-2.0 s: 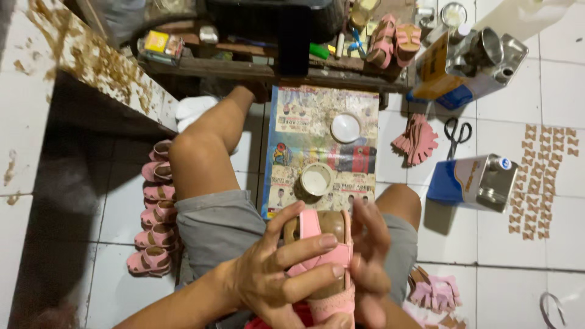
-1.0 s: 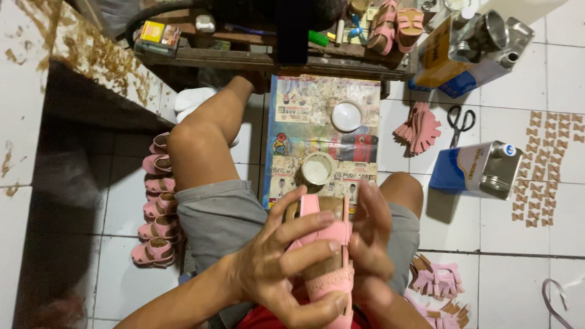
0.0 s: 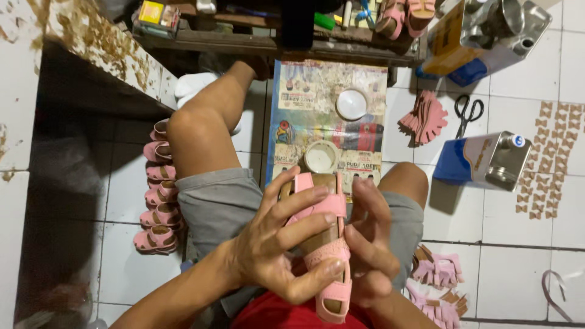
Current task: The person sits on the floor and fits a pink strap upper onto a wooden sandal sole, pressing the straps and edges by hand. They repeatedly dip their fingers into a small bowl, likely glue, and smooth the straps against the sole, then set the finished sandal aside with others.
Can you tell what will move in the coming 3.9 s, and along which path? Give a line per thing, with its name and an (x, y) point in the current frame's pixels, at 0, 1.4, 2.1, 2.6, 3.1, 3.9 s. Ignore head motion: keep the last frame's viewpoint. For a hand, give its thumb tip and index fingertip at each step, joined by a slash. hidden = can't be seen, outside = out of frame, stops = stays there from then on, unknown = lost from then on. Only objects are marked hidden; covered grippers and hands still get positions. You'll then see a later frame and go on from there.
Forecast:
pink strap sandal on a last: (322, 242) (312, 223) (312, 205) (293, 193) (257, 193) (324, 232)
left hand: (333, 266)/(331, 277) (322, 233)/(324, 233) (314, 218)/(318, 199) (298, 209)/(297, 183) (274, 213)/(238, 173) (318, 247)/(323, 202)
right hand: (341, 294)/(341, 243) (376, 287)/(339, 241) (361, 304)/(338, 237) (357, 192)/(337, 184) (319, 178)/(327, 169) (373, 272)/(345, 220)

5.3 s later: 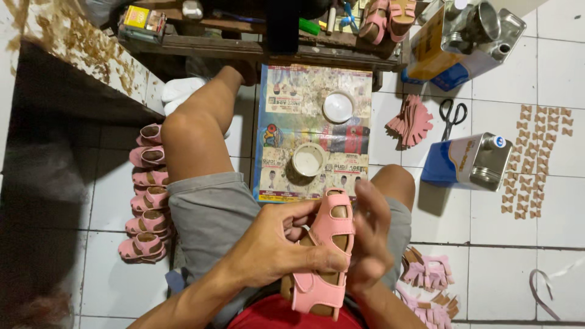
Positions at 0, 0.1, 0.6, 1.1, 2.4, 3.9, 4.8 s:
pink strap sandal on a last: (325, 253) (326, 254) (325, 230) (304, 206) (299, 217) (306, 228) (305, 234)
left hand: (338, 263)/(346, 225) (338, 258)/(344, 226) (336, 210)/(347, 203) (310, 178)/(323, 188) (298, 179)/(320, 185) (312, 220)/(322, 197) (313, 235)/(321, 208)
right hand: (340, 243)/(346, 204) (358, 254)/(346, 207) (390, 248)/(351, 197) (361, 246)/(321, 194) (341, 303)/(316, 239) (363, 298)/(332, 229) (350, 257)/(328, 211)

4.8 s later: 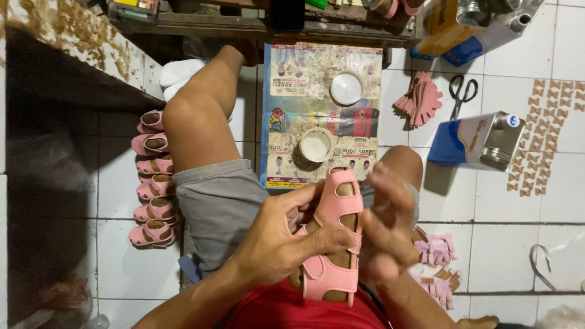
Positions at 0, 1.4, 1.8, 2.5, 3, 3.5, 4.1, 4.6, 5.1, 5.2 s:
pink strap sandal on a last: (335, 236) (339, 239) (352, 245) (335, 220) (242, 207) (312, 211) (294, 193) (256, 141) (152, 77) (175, 79)
left hand: (345, 239)/(348, 207) (355, 294)/(354, 198) (327, 273)/(365, 208) (340, 231)/(349, 227) (190, 171)/(245, 152) (281, 156)/(325, 159) (252, 157)/(293, 155) (56, 215)/(120, 144) outside outside
right hand: (383, 258)/(355, 210) (438, 307)/(399, 240) (430, 301)/(382, 240) (455, 263)/(374, 224) (313, 161)/(317, 140) (369, 220)/(325, 184) (297, 278)/(279, 194) (207, 224)/(249, 119) outside (51, 181)/(65, 30)

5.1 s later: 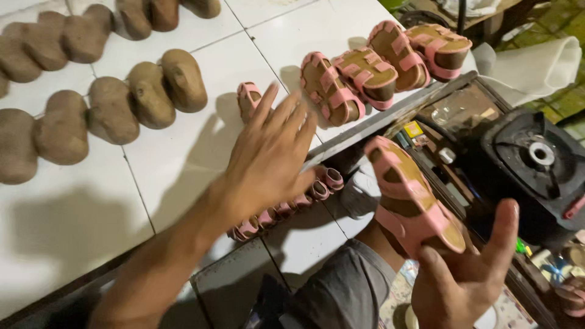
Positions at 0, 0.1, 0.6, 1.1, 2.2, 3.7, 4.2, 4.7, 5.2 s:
pink strap sandal on a last: (413, 201) (419, 212) (443, 243) (308, 107) (251, 121) hidden hidden hidden hidden
pink strap sandal on a last: (316, 188) (316, 188) (316, 188) (316, 188) (316, 188) outside outside outside outside
left hand: (314, 166)/(309, 114) (301, 152)/(291, 127) (325, 153)/(309, 104) (301, 168)/(251, 135) (332, 180)/(327, 179) outside outside outside outside
right hand: (421, 249)/(509, 208) (429, 262)/(522, 230) (467, 293)/(562, 269) (319, 137)/(368, 64) outside outside outside outside outside

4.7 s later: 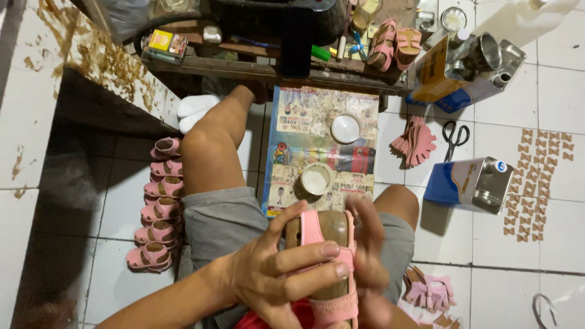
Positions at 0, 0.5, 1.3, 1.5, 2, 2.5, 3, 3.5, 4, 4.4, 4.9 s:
pink strap sandal on a last: (324, 268) (324, 262) (326, 268) (324, 264) (323, 258) (321, 256) (323, 254) (316, 231) (271, 227) (313, 229) (321, 236)
left hand: outside/(329, 285) (341, 306)/(342, 294) (340, 312)/(342, 317) (344, 308)/(335, 312) (335, 281)/(332, 297) (328, 267)/(328, 282) (328, 267)/(330, 274) (315, 243)/(322, 231) (287, 244)/(261, 216) (310, 234)/(313, 217) (314, 240)/(326, 218)
right hand: (352, 275)/(360, 247) (371, 321)/(366, 257) (393, 304)/(355, 241) (396, 320)/(359, 265) (397, 321)/(355, 260) (400, 321)/(347, 265) (383, 310)/(344, 251) (382, 262)/(350, 234) (316, 194)/(322, 182) (371, 275)/(340, 230) (360, 267)/(341, 225)

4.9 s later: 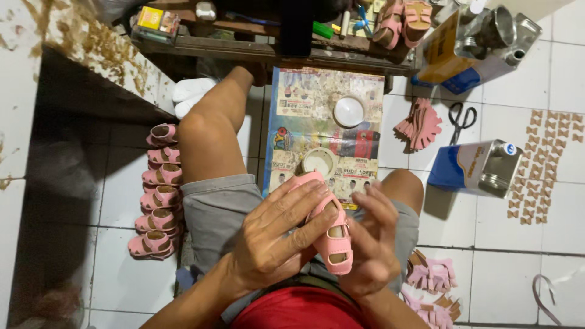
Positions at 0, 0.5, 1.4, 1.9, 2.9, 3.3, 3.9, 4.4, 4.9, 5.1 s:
pink strap sandal on a last: (327, 224) (333, 230) (329, 241) (328, 251) (318, 223) (325, 231) (331, 221) (326, 210) stops
left hand: (320, 229)/(334, 206) (324, 248)/(335, 193) (335, 273)/(343, 212) (335, 255)/(344, 235) (327, 229)/(328, 175) (336, 229)/(344, 180) (340, 214)/(343, 169) (331, 195)/(339, 170) (329, 189)/(338, 172) (329, 186)/(340, 179)
right hand: (370, 256)/(349, 213) (375, 272)/(351, 217) (379, 266)/(357, 217) (384, 252)/(351, 207) (367, 228)/(338, 185) (392, 245)/(353, 190) (365, 262)/(349, 215) (390, 289)/(353, 231) (385, 293)/(353, 232) (383, 275)/(347, 225)

